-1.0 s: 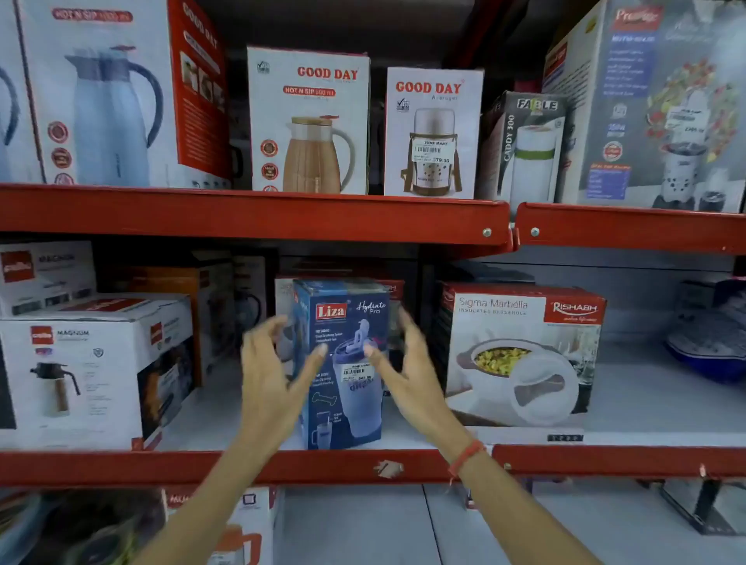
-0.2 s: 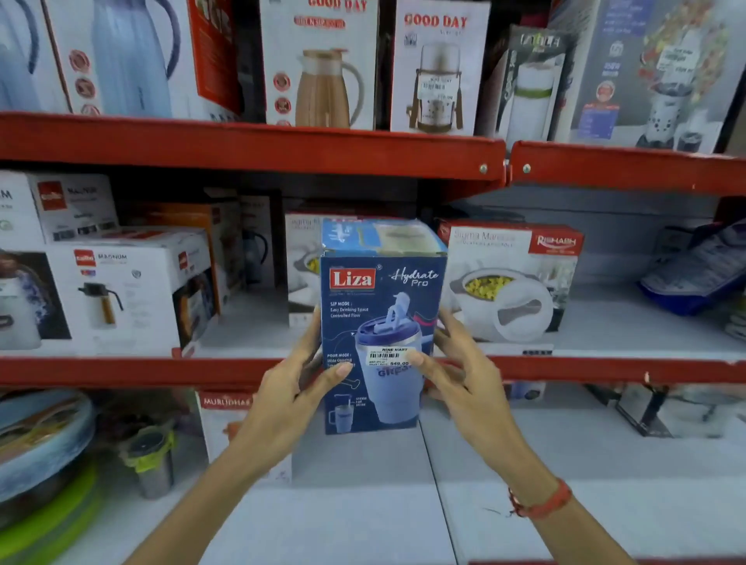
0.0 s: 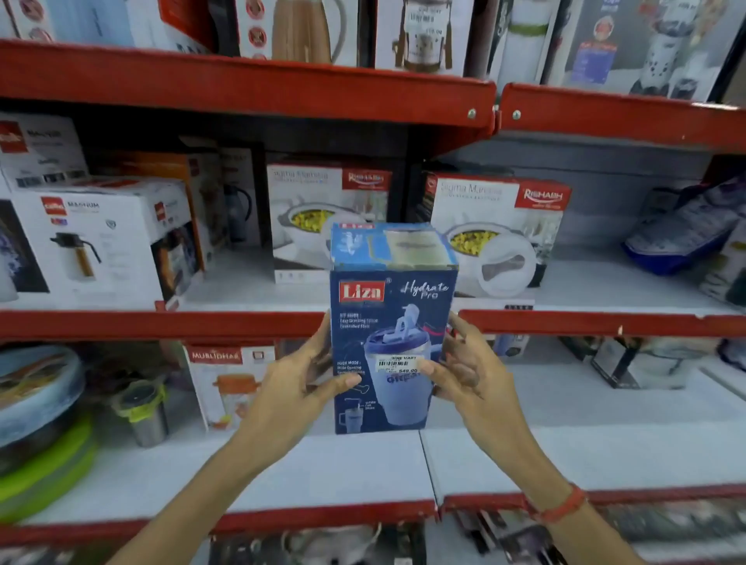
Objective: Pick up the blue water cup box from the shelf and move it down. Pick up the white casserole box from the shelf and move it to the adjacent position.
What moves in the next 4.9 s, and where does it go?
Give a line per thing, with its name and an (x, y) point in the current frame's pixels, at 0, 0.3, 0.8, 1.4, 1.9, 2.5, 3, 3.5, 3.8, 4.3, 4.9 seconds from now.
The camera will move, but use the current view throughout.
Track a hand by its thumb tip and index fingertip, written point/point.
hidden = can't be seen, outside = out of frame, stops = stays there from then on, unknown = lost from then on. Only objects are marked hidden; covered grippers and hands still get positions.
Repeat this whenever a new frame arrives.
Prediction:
blue Liza water cup box: (388, 334) (407, 414) (407, 425) (405, 380) stops
white Rishabh casserole box: (495, 242) (495, 242) (495, 242) (495, 242) (486, 242) (458, 248) (420, 256) (352, 233) (342, 234) (331, 242) (330, 239)
left hand: (356, 378)/(343, 315) (377, 457)/(374, 408) (387, 451)/(373, 423) (424, 266)/(406, 251) (454, 242)/(423, 218) (387, 248)/(382, 217) (306, 258)/(307, 216) (284, 236)/(273, 203) (283, 236)/(274, 211) (274, 243)/(268, 222) (343, 378)/(334, 355)
right hand: (422, 365)/(434, 309) (430, 439)/(446, 410) (432, 446)/(440, 431) (538, 246)/(550, 235) (519, 250)/(528, 235) (533, 254)/(538, 210) (534, 277)/(537, 221) (412, 244)/(425, 215) (395, 245)/(412, 219) (380, 249)/(397, 223) (414, 381)/(434, 362)

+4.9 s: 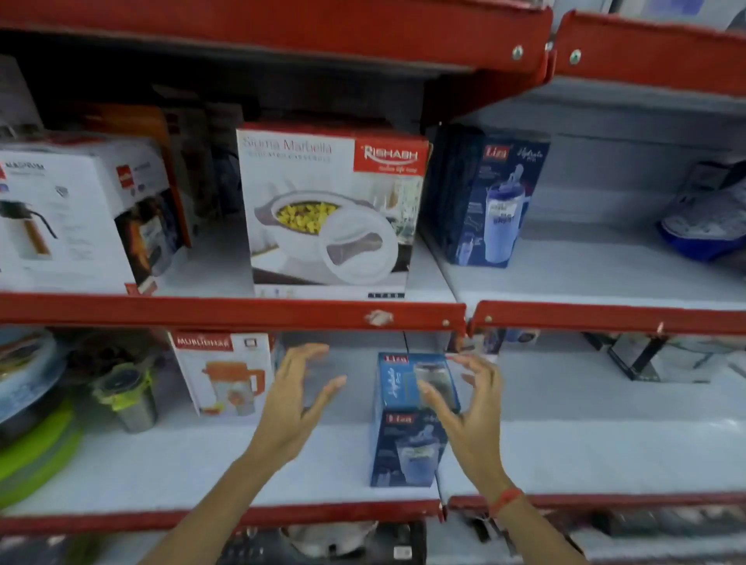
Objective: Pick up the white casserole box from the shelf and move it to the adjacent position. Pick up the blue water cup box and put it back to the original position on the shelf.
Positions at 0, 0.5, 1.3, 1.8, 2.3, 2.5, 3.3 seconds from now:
blue Liza water cup box: (410, 425) (417, 421) (494, 413) (602, 408) (541, 222) (546, 207) (536, 220)
left hand: (342, 379)/(332, 350) (394, 443)/(386, 416) (428, 398)/(433, 364) (491, 383)/(500, 329) (499, 228)/(487, 212) (516, 206)/(494, 189) (507, 220)/(498, 210)
right hand: (426, 384)/(447, 360) (437, 440)/(436, 412) (541, 387)/(516, 334) (648, 372)/(615, 291) (570, 233)/(575, 198) (571, 217)/(573, 190) (560, 224)/(560, 204)

